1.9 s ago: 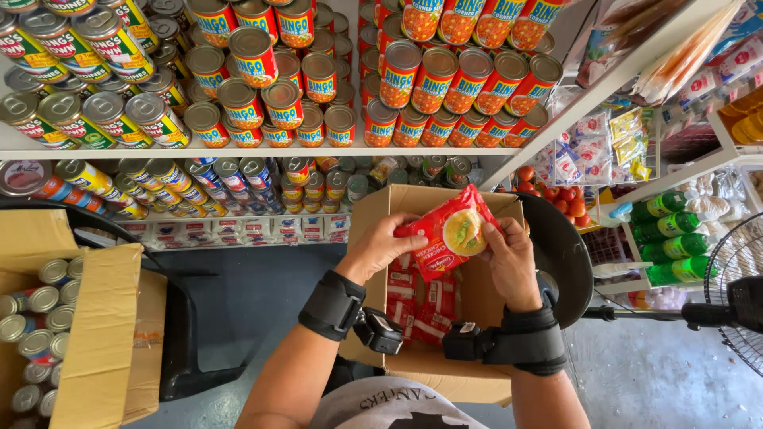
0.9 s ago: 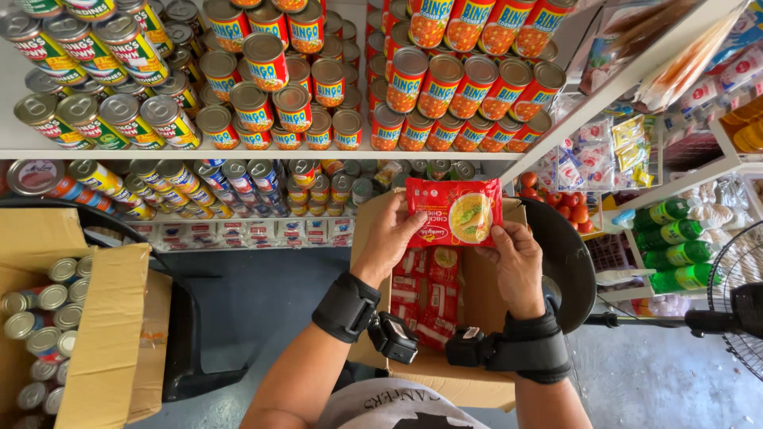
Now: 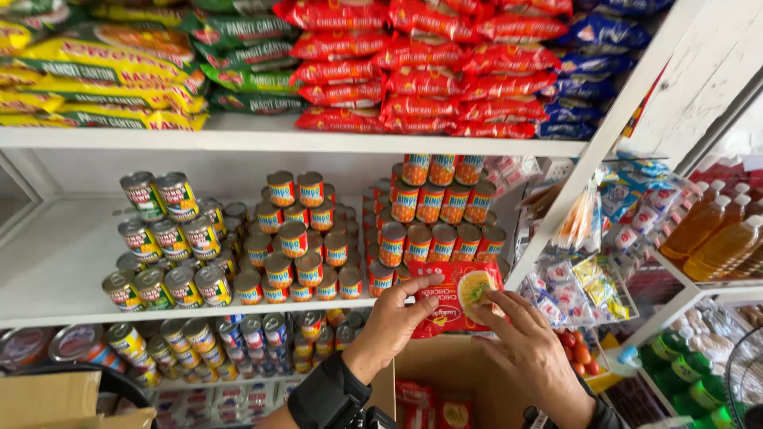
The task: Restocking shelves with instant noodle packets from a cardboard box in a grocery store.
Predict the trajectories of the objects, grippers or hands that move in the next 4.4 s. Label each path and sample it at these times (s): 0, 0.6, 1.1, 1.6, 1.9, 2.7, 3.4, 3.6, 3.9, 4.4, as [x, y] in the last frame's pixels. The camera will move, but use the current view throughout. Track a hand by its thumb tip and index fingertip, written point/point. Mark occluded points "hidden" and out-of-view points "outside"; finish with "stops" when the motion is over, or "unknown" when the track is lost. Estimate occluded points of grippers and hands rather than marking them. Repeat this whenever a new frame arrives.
red chicken noodle packet: [455, 298] [502, 58] outside outside outside outside hidden hidden hidden hidden
left hand: [437, 300]/[444, 279] [473, 49]/[487, 27] outside outside outside outside [521, 264]/[528, 246] [504, 321]/[510, 302] [475, 392]/[477, 380] [436, 420]/[436, 406]
right hand: [482, 343]/[474, 306] [543, 87]/[541, 48] outside outside outside outside [536, 253]/[530, 229] [513, 318]/[508, 304] [485, 388]/[481, 379] [461, 416]/[460, 402]

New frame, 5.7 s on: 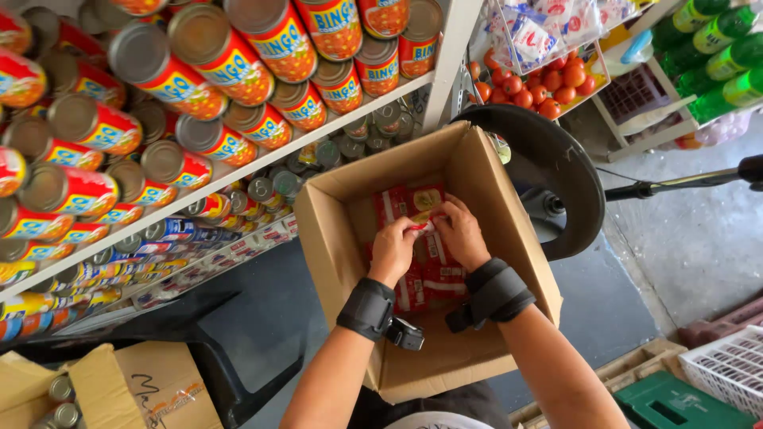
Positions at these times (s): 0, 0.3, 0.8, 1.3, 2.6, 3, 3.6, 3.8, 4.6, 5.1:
red chicken noodle packet: [420, 222] [429, 220] [422, 229] [397, 229] [400, 215] [394, 218] [392, 236] [387, 236] [385, 230] [377, 217]
left hand: [415, 230]/[415, 223] [388, 220]/[386, 217] [368, 226]/[388, 215] [337, 224]/[352, 215] [348, 251]/[342, 250] [332, 251]/[335, 227] [329, 232]/[345, 230] [325, 232]/[339, 232] [350, 270]/[361, 236] [340, 255]/[345, 226]
right hand: [437, 220]/[436, 210] [457, 224]/[452, 214] [462, 221]/[456, 213] [439, 228]/[428, 224] [453, 206]/[430, 193] [459, 198]/[441, 194] [447, 206]/[430, 207] [443, 202]/[425, 203] [433, 214]/[428, 217] [430, 218]/[424, 218]

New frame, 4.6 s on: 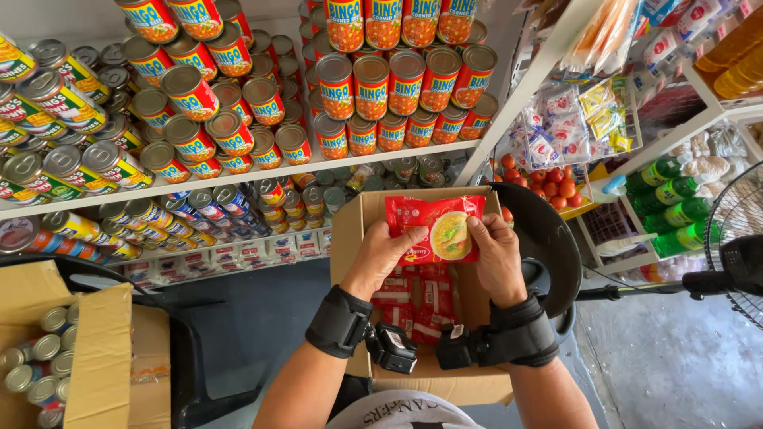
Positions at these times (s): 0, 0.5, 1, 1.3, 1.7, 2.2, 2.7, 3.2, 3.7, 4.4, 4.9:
red chicken noodle packet: [434, 229] [430, 220] [419, 217] [421, 220] [442, 226] [444, 223] outside hidden hidden hidden hidden
left hand: [422, 229]/[426, 218] [415, 221]/[416, 210] [406, 209]/[403, 195] [400, 208]/[403, 202] [430, 227]/[419, 195] [434, 204]/[435, 188] unknown
right hand: [473, 220]/[469, 222] [470, 224]/[463, 226] [437, 261]/[431, 225] [445, 246]/[436, 217] [459, 229]/[452, 205] [464, 227]/[451, 196] outside unknown

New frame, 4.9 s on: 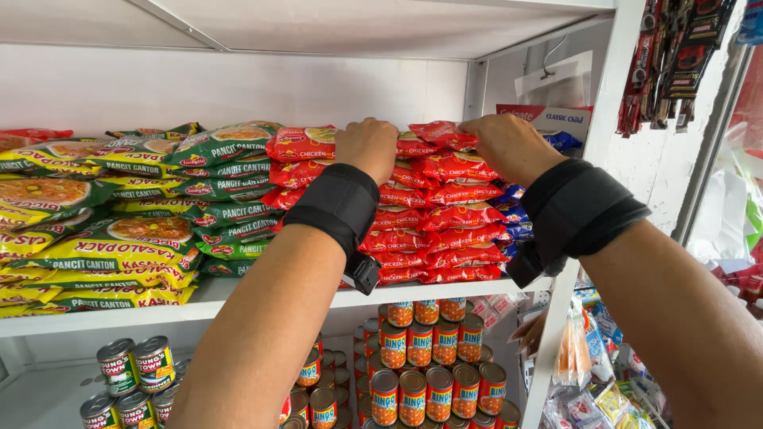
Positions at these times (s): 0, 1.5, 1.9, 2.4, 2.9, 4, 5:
left hand: [382, 145]/[386, 142] outside outside outside outside outside outside
right hand: [479, 147]/[464, 127] outside outside outside outside outside outside

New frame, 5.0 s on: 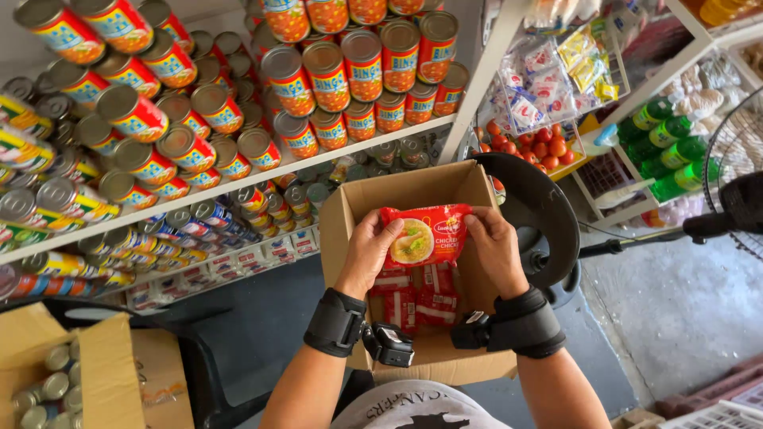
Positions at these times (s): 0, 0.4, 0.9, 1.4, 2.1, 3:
red chicken noodle packet: [424, 236] [407, 228] [403, 226] [408, 237] [405, 245] [406, 236]
left hand: [398, 220]/[400, 216] [363, 210]/[373, 203] [347, 209]/[362, 207] [372, 213]/[384, 212] [386, 215]/[391, 216] [372, 220]/[373, 218]
right hand: [469, 218]/[464, 214] [441, 232]/[438, 231] [433, 234]/[432, 235] [446, 222]/[442, 221] [414, 251]/[414, 217] [422, 245]/[420, 225]

